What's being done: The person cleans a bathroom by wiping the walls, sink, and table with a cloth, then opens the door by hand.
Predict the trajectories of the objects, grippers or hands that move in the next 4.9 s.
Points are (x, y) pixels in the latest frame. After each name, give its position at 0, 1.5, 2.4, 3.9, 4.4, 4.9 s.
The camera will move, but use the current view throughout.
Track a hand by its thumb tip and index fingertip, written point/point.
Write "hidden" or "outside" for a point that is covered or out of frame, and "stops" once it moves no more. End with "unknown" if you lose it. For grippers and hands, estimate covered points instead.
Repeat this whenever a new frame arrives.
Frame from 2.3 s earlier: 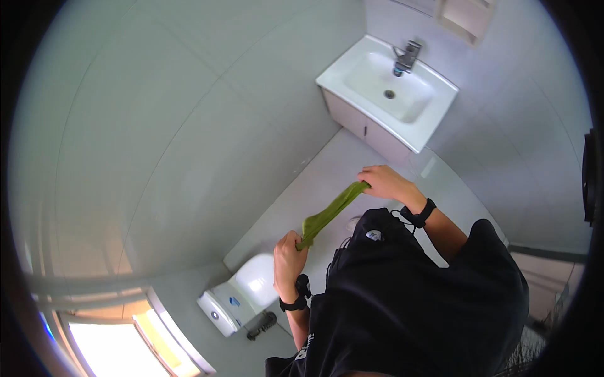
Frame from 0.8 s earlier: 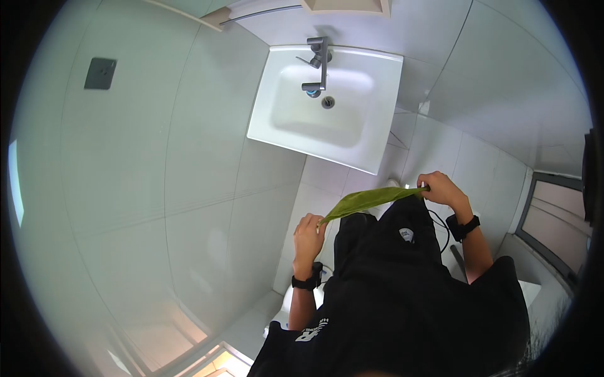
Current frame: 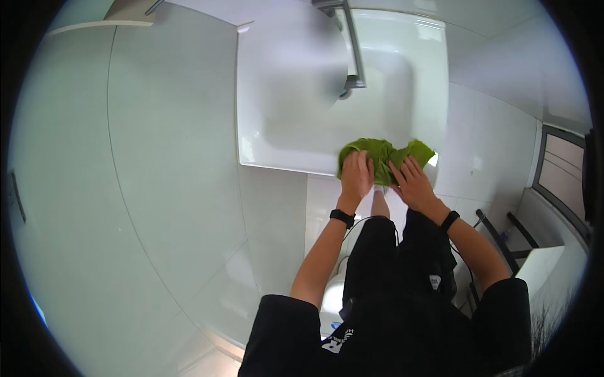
green cleaning cloth: (383, 158) (369, 160) (450, 135) (451, 83) stops
left hand: (369, 161)/(364, 151) (364, 171)/(349, 158) (468, 163)/(455, 150) (469, 115)/(451, 104) stops
right hand: (392, 186)/(390, 163) (387, 182)/(376, 167) (462, 133)/(461, 107) (461, 81)/(452, 63) (460, 80)/(452, 63) (463, 78)/(459, 60)

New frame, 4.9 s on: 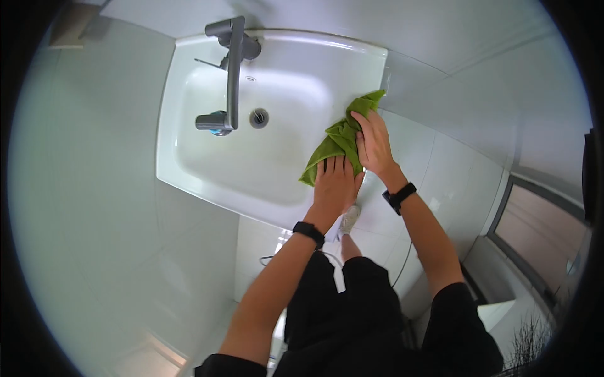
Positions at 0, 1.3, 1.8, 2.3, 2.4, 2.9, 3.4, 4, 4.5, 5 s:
green cleaning cloth: (342, 139) (339, 145) (339, 147) (338, 150) (336, 150) (339, 147) (357, 91) (325, 145) (356, 302) outside
left hand: (363, 174)/(346, 160) (355, 181)/(348, 161) (354, 180)/(347, 159) (356, 181)/(347, 156) (357, 181)/(347, 152) (358, 182)/(346, 148) (373, 111)/(350, 79) (348, 168)/(339, 139) (328, 320)/(326, 308) outside
right hand: (361, 132)/(354, 112) (351, 109)/(335, 90) (355, 110)/(339, 87) (378, 112)/(376, 88) (383, 118)/(379, 100) (365, 157)/(361, 140) (390, 90)/(392, 79) (348, 158)/(346, 147) (380, 304)/(381, 299) outside

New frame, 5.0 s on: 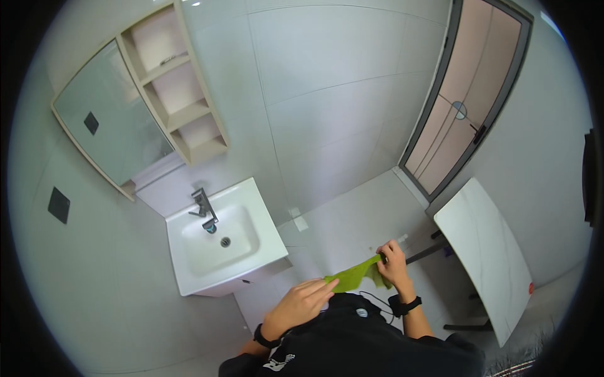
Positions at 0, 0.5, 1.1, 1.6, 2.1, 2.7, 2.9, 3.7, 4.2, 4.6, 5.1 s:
green cleaning cloth: (355, 275) (372, 233) (381, 199) (352, 145) (299, 61) (243, 13) (239, 22) (231, 22) (237, 6) (242, 3) outside
left hand: (331, 295)/(336, 282) (348, 247)/(360, 233) (385, 191)/(390, 178) (331, 139)/(331, 126) (267, 76)/(258, 62) (223, 16)/(209, 11) (219, 33)/(201, 29) (216, 30)/(198, 20) (226, 5)/outside (234, 1)/outside outside
right hand: (380, 258)/(380, 252) (401, 230)/(395, 225) (393, 202)/(391, 198) (372, 135)/(369, 135) (323, 35)/(322, 27) outside outside (236, 13)/outside outside (249, 2)/outside outside

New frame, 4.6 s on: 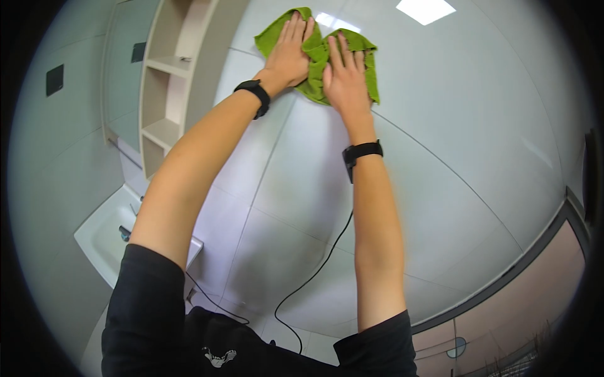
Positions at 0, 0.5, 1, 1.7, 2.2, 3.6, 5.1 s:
green cleaning cloth: (317, 59) (337, 65) (382, 106) (435, 148) (432, 141) (436, 145) (457, 142)
left hand: (311, 49)/(313, 18) (334, 51)/(331, 21) (378, 78)/(369, 55) (428, 137)/(434, 120) (429, 129)/(437, 110) (432, 126)/(446, 107) (455, 128)/(465, 109)
right hand: (327, 66)/(333, 37) (349, 64)/(362, 44) (394, 105)/(405, 89) (447, 155)/(456, 137) (446, 147)/(458, 129) (441, 145)/(460, 132) (468, 143)/(483, 134)

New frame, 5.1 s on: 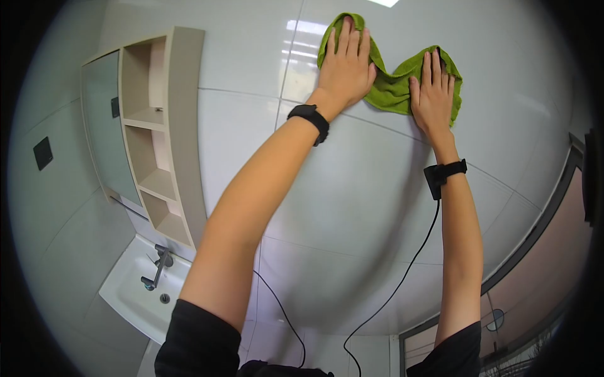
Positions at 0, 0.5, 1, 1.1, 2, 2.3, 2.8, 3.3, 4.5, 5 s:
green cleaning cloth: (390, 85) (343, 223) (373, 172) (386, 143) (386, 236) (383, 244) (479, 159) (433, 262) (526, 266) hidden
left hand: (374, 67)/(368, 33) (327, 233)/(340, 218) (354, 166)/(355, 134) (365, 132)/(361, 98) (368, 241)/(380, 228) (367, 251)/(379, 238) (469, 148)/(474, 121) (421, 265)/(434, 255) (527, 264)/(534, 252) (519, 334)/(520, 333)
right hand: (412, 79)/(427, 54) (348, 231)/(345, 211) (400, 168)/(403, 142) (419, 139)/(425, 115) (385, 238)/(392, 221) (396, 247)/(390, 233) (496, 158)/(506, 141) (440, 267)/(439, 256) (522, 263)/(532, 255) unknown

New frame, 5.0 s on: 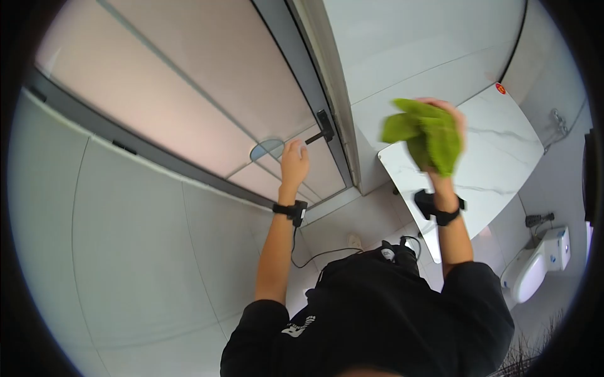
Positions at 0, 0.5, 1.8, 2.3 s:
green cleaning cloth: (425, 134) (531, 246) (513, 251) (510, 244)
gray-framed frosted door with black handle: (260, 143) (266, 147) (241, 161) (221, 207)
left hand: (302, 148)/(299, 142) (328, 129)/(321, 137) (302, 208)/(300, 208) (304, 257)/(290, 250)
right hand: (422, 127)/(432, 105) (542, 244)/(549, 238) (519, 251)/(531, 241) (521, 241)/(528, 228)

